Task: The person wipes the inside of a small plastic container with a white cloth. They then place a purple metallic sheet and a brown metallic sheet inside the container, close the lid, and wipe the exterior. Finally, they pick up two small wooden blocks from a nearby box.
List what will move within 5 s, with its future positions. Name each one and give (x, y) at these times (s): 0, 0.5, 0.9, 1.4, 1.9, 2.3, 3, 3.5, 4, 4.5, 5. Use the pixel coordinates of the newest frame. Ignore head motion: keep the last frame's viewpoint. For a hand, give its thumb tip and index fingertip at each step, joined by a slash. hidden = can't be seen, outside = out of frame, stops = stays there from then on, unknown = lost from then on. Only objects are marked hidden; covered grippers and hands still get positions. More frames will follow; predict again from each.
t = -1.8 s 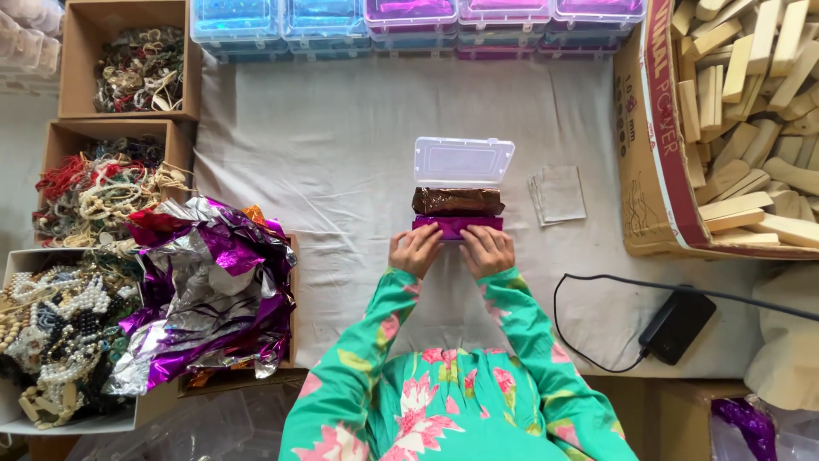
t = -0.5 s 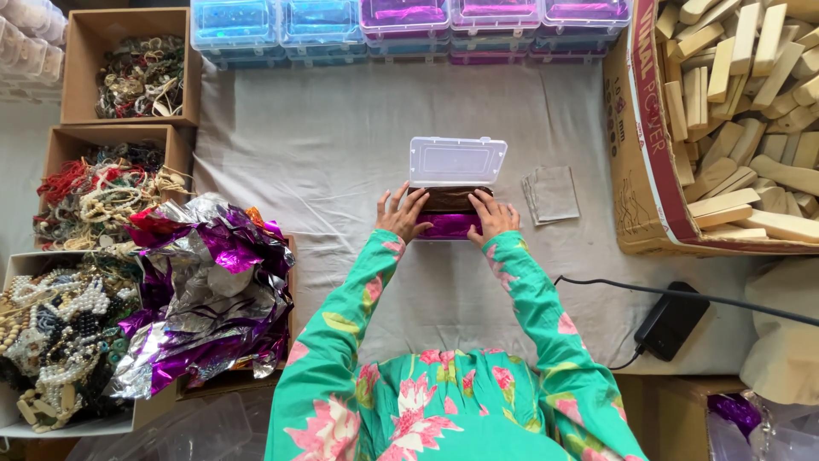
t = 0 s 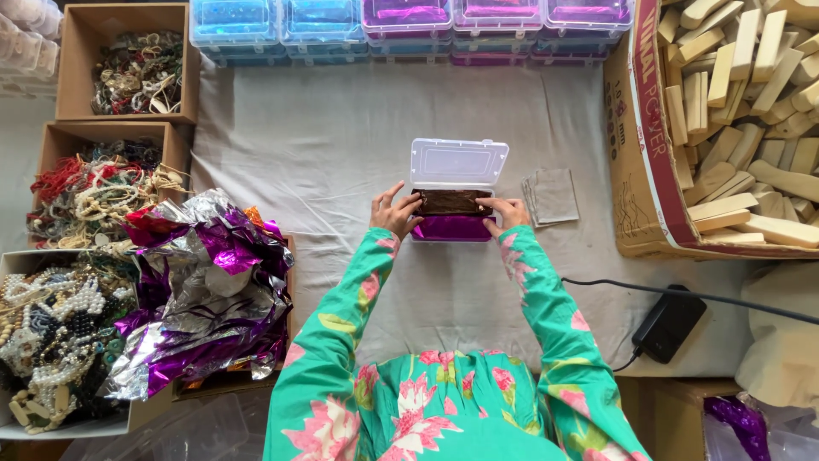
left hand: (422, 219)/(420, 200) (418, 218)/(418, 203) (423, 216)/(417, 204) (419, 229)/(418, 205) (416, 224)/(417, 206) (414, 221)/(415, 207) (415, 222)/(411, 208) (413, 215)/(404, 206) (432, 242)/(409, 213) (428, 216)/(403, 196) (416, 209)/(404, 206)
right hand: (479, 229)/(477, 202) (482, 220)/(493, 207) (489, 222)/(496, 213) (482, 229)/(495, 209) (484, 226)/(499, 180) (483, 226)/(494, 181) (485, 218)/(493, 193) (496, 211)/(487, 197) (472, 241)/(492, 193) (475, 233)/(482, 209) (474, 233)/(481, 208)

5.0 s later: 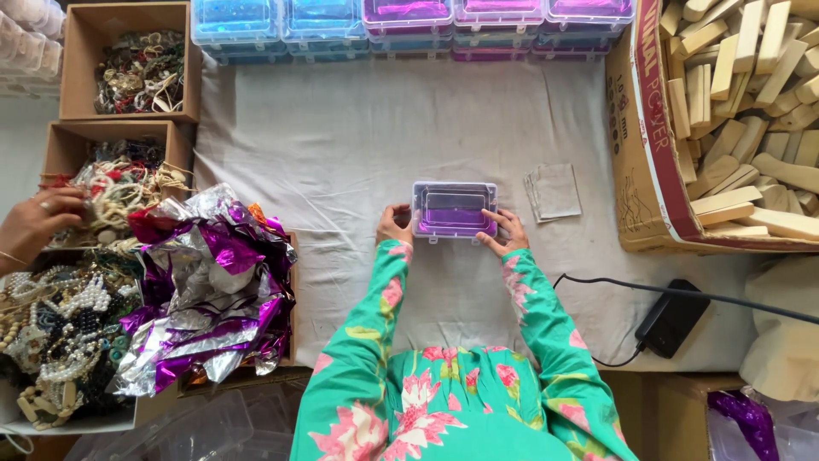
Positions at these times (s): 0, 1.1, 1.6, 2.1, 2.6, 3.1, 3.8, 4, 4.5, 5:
purple metallic foil piece: (454, 222) (450, 226) (452, 225) (450, 222) (448, 226) (449, 233) (452, 242) (450, 243) (437, 241) (437, 241)
folded white cloth: (554, 192) (554, 192) (554, 192) (554, 192) (554, 192) (554, 192) (554, 192) (554, 192) (549, 193) (474, 201)
left hand: (418, 212)/(406, 208) (413, 224)/(402, 208) (416, 223)/(397, 205) (416, 221)/(406, 216) (416, 225)/(409, 217) (428, 237)/(423, 214) (434, 249)/(427, 216) (439, 254)/(428, 217) (433, 252)/(427, 218) (431, 250)/(426, 220)
right hand: (477, 236)/(484, 211) (469, 244)/(479, 209) (474, 242)/(481, 209) (468, 246)/(470, 217) (469, 243)/(469, 213) (487, 235)/(480, 205) (468, 249)/(481, 206) (471, 250)/(490, 205) (526, 207)/(537, 186) (493, 221)/(494, 201)

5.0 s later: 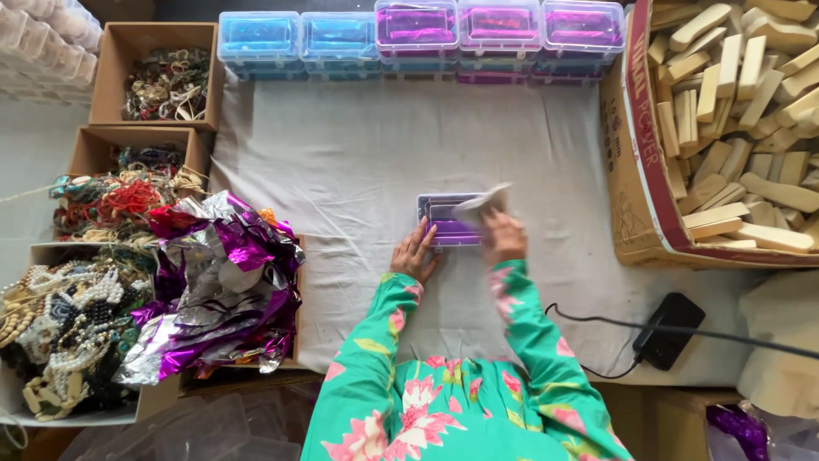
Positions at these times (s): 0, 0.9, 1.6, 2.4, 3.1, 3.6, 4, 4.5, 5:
folded white cloth: (482, 205) (461, 235) (477, 222) (449, 236) (449, 233) (440, 234) (457, 232) (471, 217) (481, 222)
left hand: (437, 257)/(434, 226) (441, 268)/(424, 226) stops
right hand: (498, 229)/(499, 210) (433, 269)/(445, 221) (447, 256)/(463, 205) (418, 267)/(433, 216) (422, 267)/(440, 216) (415, 265)/(431, 214) (429, 251)/(453, 205) (438, 240)/(460, 195) (446, 263)/(458, 213)

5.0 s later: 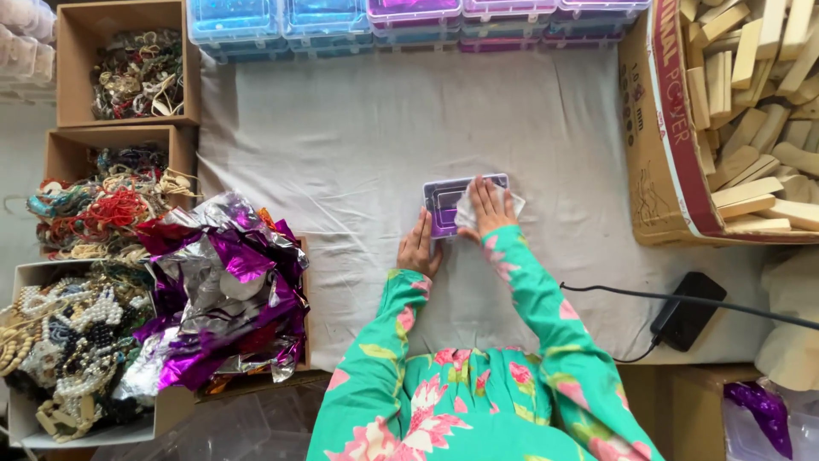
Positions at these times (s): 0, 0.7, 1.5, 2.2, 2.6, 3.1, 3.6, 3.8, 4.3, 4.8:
clear plastic container with hinged lid: (466, 205) (464, 199) (468, 204) (473, 209) (474, 205) (458, 216) (446, 230) (444, 229) (359, 98) (331, 24)
purple metallic foil piece: (448, 220) (448, 220) (448, 220) (448, 220) (448, 220) (467, 226) (451, 241) (448, 240) (367, 111) (333, 37)
brown metallic foil piece: (449, 197) (449, 197) (449, 197) (449, 197) (449, 197) (451, 231) (426, 227) (421, 221) (335, 74) (325, 4)
folded white cloth: (490, 206) (456, 202) (466, 209) (489, 226) (492, 249) (498, 266) (500, 260) (503, 258) stops
left hand: (437, 246)/(425, 214) (433, 245)/(424, 214) (439, 248)/(427, 219) (459, 242)/(441, 210) (468, 230)/(474, 201) (447, 237)/(460, 213) (447, 245)/(459, 222) (448, 245)/(461, 224) (382, 142)/(378, 99) (341, 44)/(351, 20)
right hand: (453, 246)/(464, 193) (423, 223)/(450, 172) (442, 244)/(444, 194) (482, 237)/(470, 212) (504, 256)/(488, 237) (490, 271)/(488, 246) (497, 259)/(489, 252) (500, 257)/(493, 253) (506, 258)/(499, 250) (509, 258)/(506, 252)

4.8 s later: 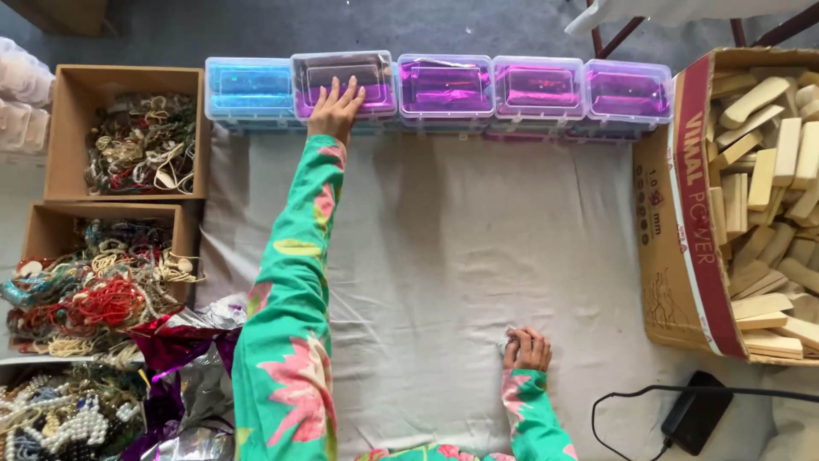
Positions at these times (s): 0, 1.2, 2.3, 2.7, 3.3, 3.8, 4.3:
clear plastic container with hinged lid: (343, 85) (370, 93) stops
purple metallic foil piece: (344, 97) (370, 102) stops
folded white cloth: (514, 338) (515, 356) (494, 347) (489, 340) (495, 339) (499, 341) (502, 340)
left hand: (353, 105)/(366, 83) (475, 380)/(474, 342) (481, 344)/(474, 339) (481, 347)/(475, 340) (487, 346)/(478, 338) (492, 345)/(480, 338) (495, 344)/(484, 337)
right hand: (517, 338)/(514, 332) (517, 350)/(516, 338) (580, 329)/(606, 298) (785, 340)/outside (717, 304)/(736, 282) (738, 250)/(775, 235) (710, 244)/(731, 222)

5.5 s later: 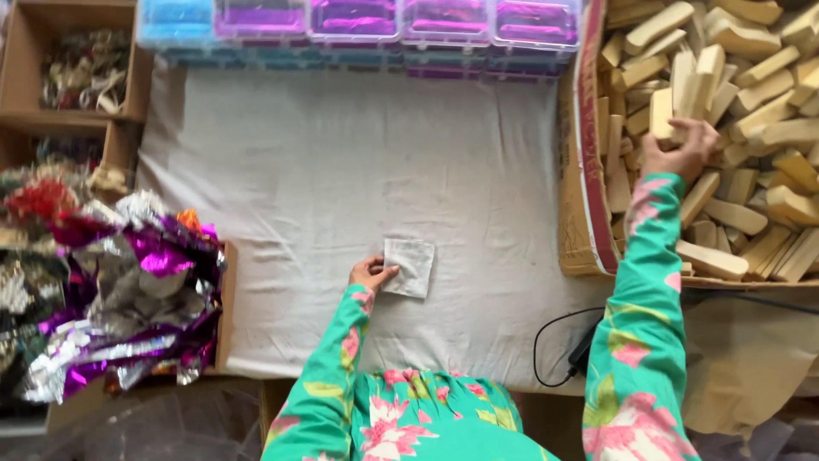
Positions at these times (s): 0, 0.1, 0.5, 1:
folded white cloth: (408, 268) (409, 265) (418, 259) (396, 279)
small pale wooden block: (662, 115) (652, 124) (478, 177) (387, 225)
small pale wooden block: (685, 87) (698, 110) (518, 162) (398, 203)
left hand: (396, 268)/(391, 261) (398, 267)/(392, 259) (405, 266)/(396, 255) (390, 286)/(386, 271)
right hand: (647, 138)/(667, 125) (662, 145)/(680, 127) (499, 202)/(517, 194) (399, 231)/(398, 204)

